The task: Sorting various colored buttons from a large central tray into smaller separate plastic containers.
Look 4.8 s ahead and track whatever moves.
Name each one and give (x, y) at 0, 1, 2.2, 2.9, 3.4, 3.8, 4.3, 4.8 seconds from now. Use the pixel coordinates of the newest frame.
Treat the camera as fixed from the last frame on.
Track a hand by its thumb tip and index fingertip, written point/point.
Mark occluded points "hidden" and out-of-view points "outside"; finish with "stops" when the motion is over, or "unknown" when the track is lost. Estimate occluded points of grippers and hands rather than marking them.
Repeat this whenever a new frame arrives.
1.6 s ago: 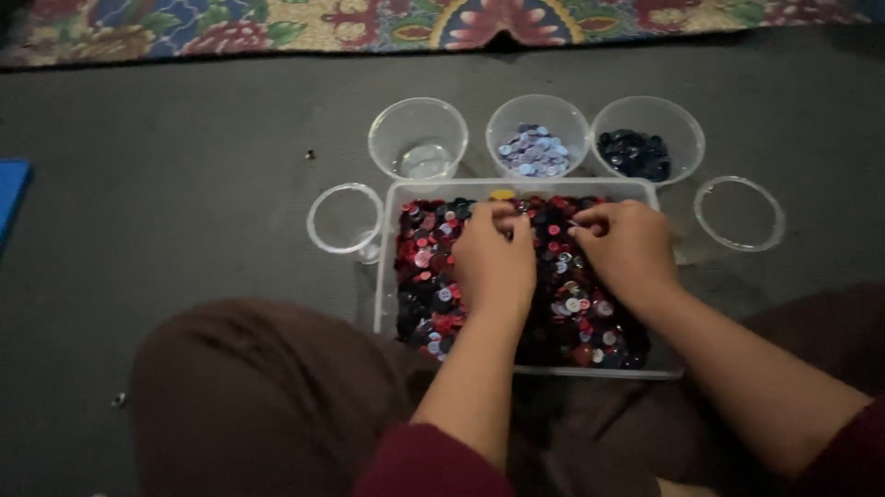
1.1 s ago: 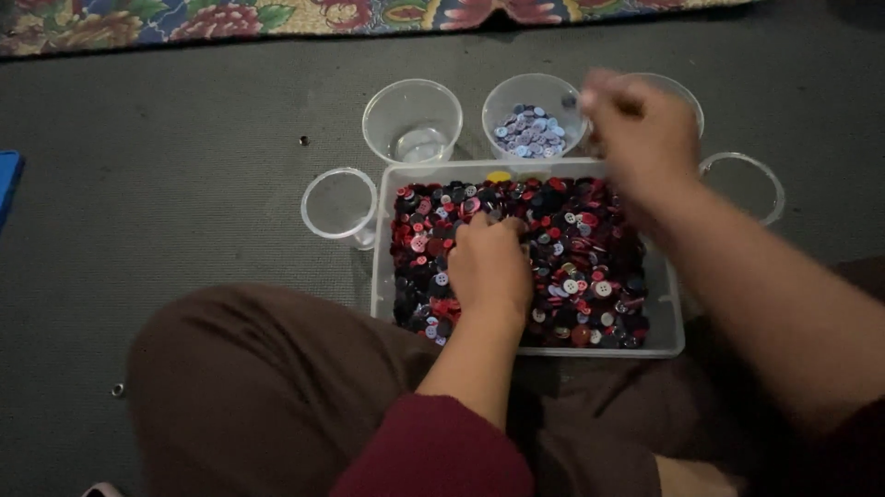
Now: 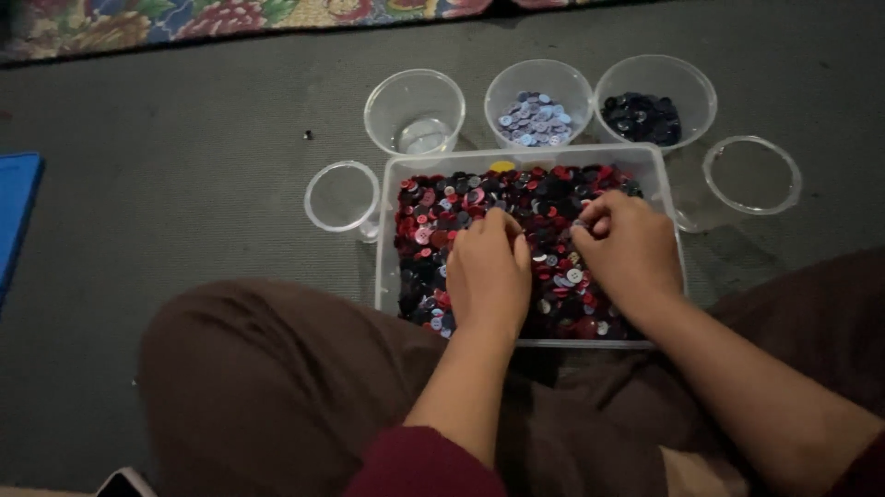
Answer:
lavender button: hidden hidden hidden (580, 212) (547, 242) (544, 239) (547, 236) (509, 221)
left hand: (522, 242)/(513, 239) (492, 235)/(487, 241) (500, 247)/(500, 242) (502, 251)/(504, 248) (541, 253)/(536, 241) (531, 246)/(536, 234) (537, 250)/(536, 237) (503, 230)/(507, 223)
right hand: (579, 235)/(589, 227) (583, 159)/(575, 176) (606, 255)/(575, 235) (582, 213)/(576, 192) (548, 246)/(563, 216) (545, 251)/(553, 222) (558, 234)/(562, 217) (555, 221)/(549, 211)

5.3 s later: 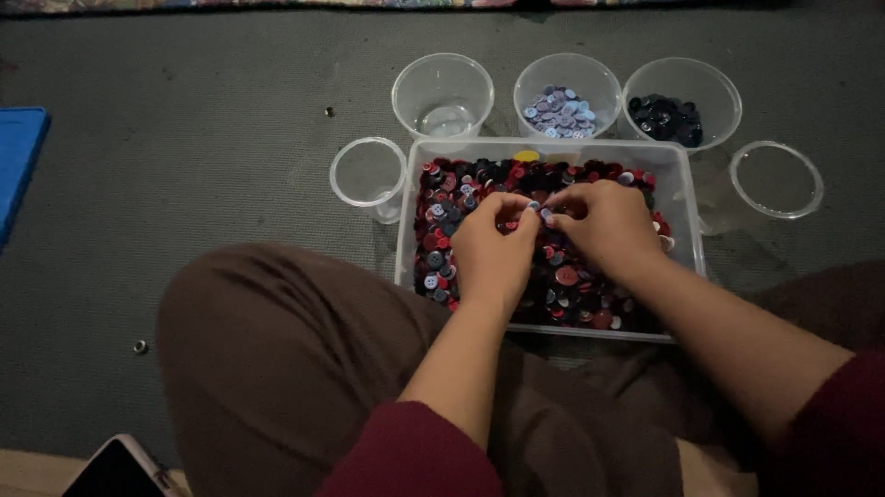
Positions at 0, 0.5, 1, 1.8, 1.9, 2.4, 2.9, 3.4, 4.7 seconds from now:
lavender button: (546, 214) (572, 181) hidden hidden hidden hidden hidden hidden hidden
left hand: (530, 214)/(531, 211) (531, 223)/(531, 221) (533, 154)/(535, 163) (569, 256)/(572, 257) (573, 256)/(577, 255) (572, 254)/(572, 252) (561, 246)/(554, 244) (549, 254)/(545, 252) (518, 263)/(506, 251)
right hand: (556, 223)/(554, 207) (590, 185)/(592, 195) (612, 222)/(603, 210) (628, 251)/(628, 254) (627, 248)/(631, 253) (630, 228)/(623, 228) (599, 261)/(599, 250) (635, 107)/(622, 104) (606, 290)/(601, 277)

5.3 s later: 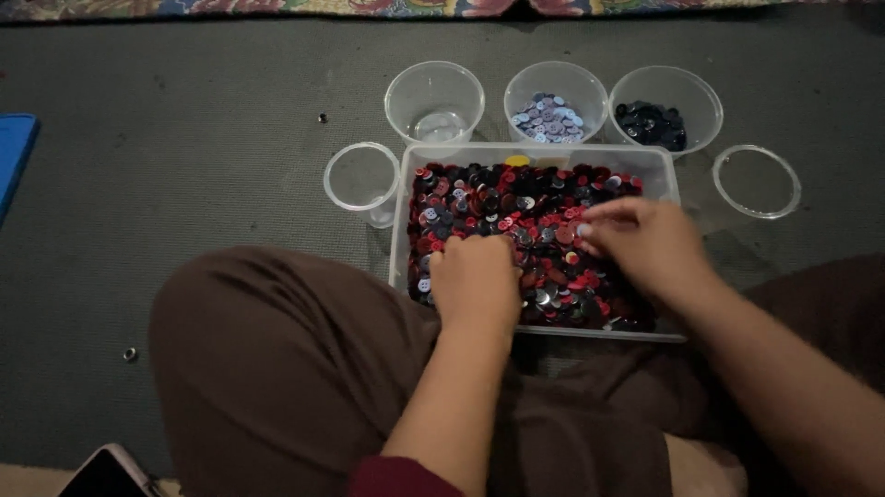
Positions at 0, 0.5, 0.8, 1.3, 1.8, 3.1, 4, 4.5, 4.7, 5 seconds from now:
left hand: (505, 267)/(507, 267) (503, 247)/(506, 249) (511, 238)/(510, 242) (527, 136)/(509, 118) (486, 217)/(481, 208) (532, 222)/(528, 228) (470, 221)/(471, 217) (491, 229)/(493, 227) (502, 230)/(505, 222) (530, 226)/(532, 212)
right hand: (579, 238)/(577, 223) (604, 156)/(602, 130) (571, 260)/(567, 242) (574, 256)/(589, 219) (552, 274)/(523, 255) (613, 137)/(610, 109) (529, 273)/(500, 245) (633, 206)/(623, 187) (619, 212)/(623, 197) (618, 233)/(607, 220)

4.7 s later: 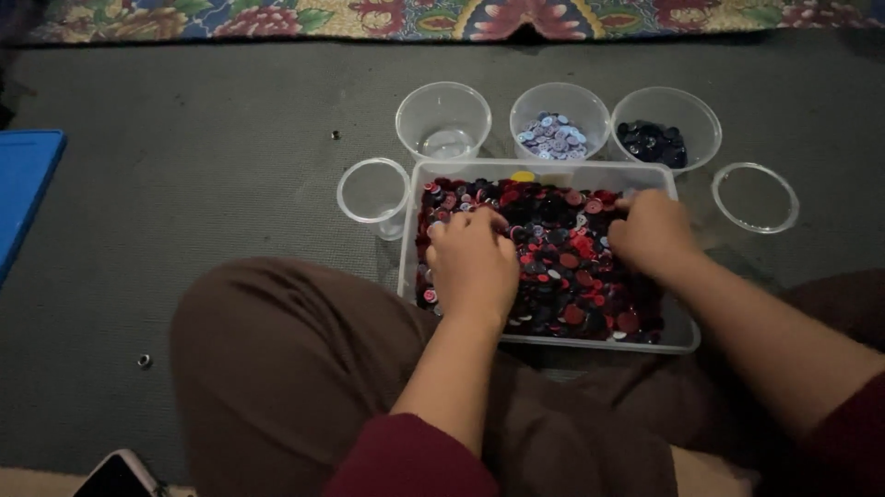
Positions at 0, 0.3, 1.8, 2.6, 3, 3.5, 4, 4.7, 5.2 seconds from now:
lavender button: hidden hidden (576, 212) (583, 153) hidden hidden hidden hidden hidden
left hand: (499, 242)/(501, 234) (526, 238)/(528, 225) (535, 222)/(538, 213) (527, 235)/(528, 249) (548, 149)/(531, 140) (496, 246)/(443, 223) (548, 282)/(465, 253) (486, 226)/(480, 208) (496, 234)/(498, 221)
right hand: (613, 224)/(616, 209) (612, 244)/(602, 231) (579, 220)/(576, 206) (579, 164)/(586, 146) (603, 274)/(600, 248) (580, 285)/(548, 249) (575, 311)/(585, 294) (637, 254)/(606, 234) (633, 252)/(608, 220)

